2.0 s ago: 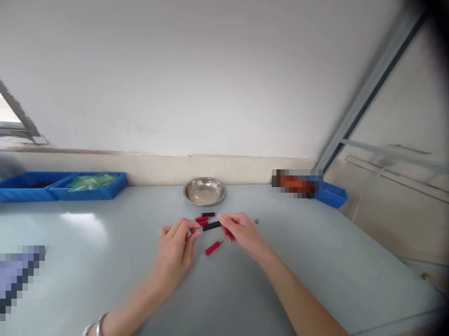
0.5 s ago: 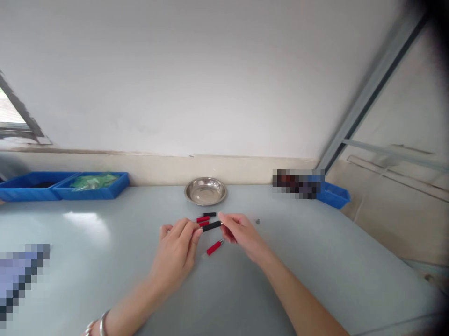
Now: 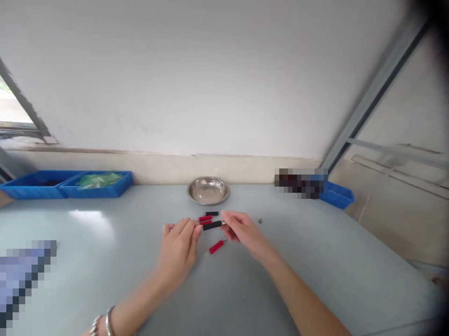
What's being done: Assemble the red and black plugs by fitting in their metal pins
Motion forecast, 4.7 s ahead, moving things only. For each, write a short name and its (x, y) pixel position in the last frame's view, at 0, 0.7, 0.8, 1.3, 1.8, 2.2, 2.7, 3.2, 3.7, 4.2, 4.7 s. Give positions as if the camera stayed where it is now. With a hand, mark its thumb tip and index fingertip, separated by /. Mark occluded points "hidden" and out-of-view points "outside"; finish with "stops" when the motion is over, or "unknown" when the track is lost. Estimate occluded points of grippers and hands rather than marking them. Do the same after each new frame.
left hand: (199, 227)/(200, 239) (200, 227)/(201, 235) (200, 227)/(201, 234) (200, 227)/(202, 233) (201, 227)/(202, 235) (199, 228)/(200, 232) (199, 234)/(200, 236) (194, 226)/(194, 224) (193, 226)/(194, 227) (192, 222)/(194, 224) (196, 225)/(198, 227)
right hand: (223, 211)/(224, 231) (220, 217)/(228, 232) (220, 217)/(229, 231) (219, 216)/(229, 232) (219, 216)/(226, 233) (224, 216)/(226, 224) (224, 223)/(226, 229) (226, 223)/(227, 230) (227, 225)/(228, 230) (239, 221)/(240, 219) (242, 223)/(241, 224)

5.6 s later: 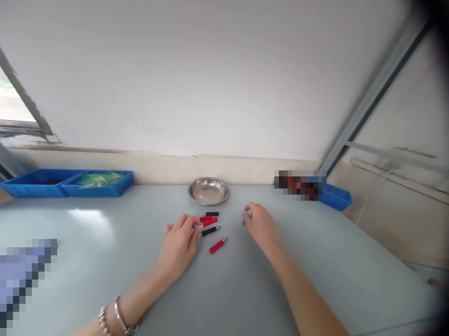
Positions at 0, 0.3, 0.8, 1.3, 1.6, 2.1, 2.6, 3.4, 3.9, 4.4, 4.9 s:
small metal pin: (244, 222) hidden hidden hidden (230, 215) (222, 220) hidden hidden hidden hidden hidden
right hand: (247, 212)/(246, 212) (241, 221)/(241, 219) (244, 221)/(246, 220) (244, 221)/(245, 222) (231, 214)/(233, 223) (222, 217)/(226, 227) (221, 219)/(222, 228) (221, 219)/(226, 231) (223, 215)/(229, 233) (221, 218)/(228, 235) (222, 218)/(226, 237)

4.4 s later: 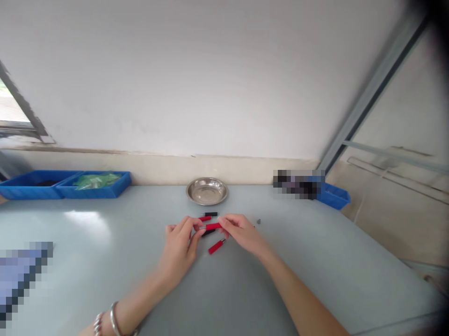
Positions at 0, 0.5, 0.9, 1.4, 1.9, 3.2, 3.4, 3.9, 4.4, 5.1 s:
right hand: (219, 218)/(227, 235) (220, 219)/(224, 237) (221, 220)/(226, 239) (220, 220)/(226, 230) (220, 219)/(224, 226) (220, 219)/(223, 227) (221, 217)/(228, 232) stops

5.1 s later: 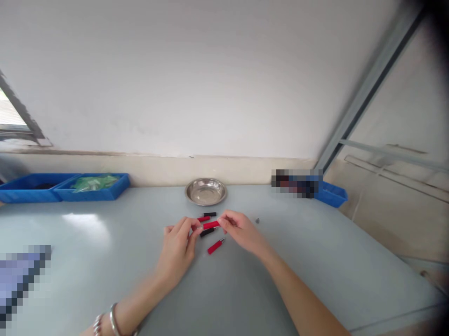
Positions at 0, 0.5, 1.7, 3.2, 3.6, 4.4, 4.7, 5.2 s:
red plug: (211, 225) (212, 225) (202, 224) stops
small metal pin: hidden hidden hidden hidden hidden (234, 213) (225, 215) (220, 218)
left hand: (199, 229)/(200, 231) (200, 228)/(201, 232) (190, 226)/(192, 229) (193, 226)/(195, 230) (194, 224)/(192, 228) (188, 223)/(186, 227) (199, 227)/(199, 230) (201, 228)/(201, 232)
right hand: (219, 219)/(225, 230) (219, 219)/(226, 231) (243, 214)/(243, 218) (251, 226)/(246, 226) (251, 226)/(246, 225) (235, 220)/(230, 219) (225, 216)/(223, 216) (221, 219)/(219, 221)

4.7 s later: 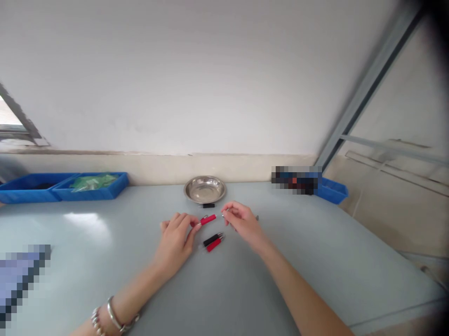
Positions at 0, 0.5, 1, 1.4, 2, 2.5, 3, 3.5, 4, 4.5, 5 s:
right hand: (224, 213)/(223, 214) (220, 217)/(218, 218) (218, 221)/(216, 218) (217, 220)/(217, 221) (218, 214)/(223, 227) (218, 215)/(224, 229) stops

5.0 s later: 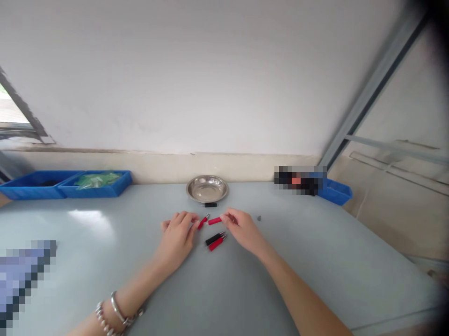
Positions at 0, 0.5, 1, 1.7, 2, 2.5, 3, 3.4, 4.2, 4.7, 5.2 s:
red plug: (215, 220) (213, 226) (212, 227) stops
black plug: (211, 204) (211, 204) (211, 205) (208, 209) (207, 211) (207, 219) (208, 219) (212, 222) stops
small metal pin: (260, 217) (260, 217) (260, 217) (260, 217) (260, 217) (248, 218) (234, 218) (222, 218) (222, 218) (223, 219) hidden
left hand: (198, 223)/(199, 225) (192, 214)/(199, 213) (196, 214)/(200, 211) (197, 215)/(194, 219) (194, 219)/(194, 223) (195, 225)/(197, 229) (197, 226)/(198, 230) (200, 229)/(200, 234) stops
right hand: (222, 216)/(226, 227) (220, 223)/(219, 229) (219, 225)/(219, 229) (221, 228)/(218, 228) (231, 220)/(230, 216) (257, 212)/(258, 212) (258, 214)/(251, 212) (222, 218)/(221, 220) (220, 220)/(218, 220) (220, 222)/(218, 221) (219, 216)/(229, 231)

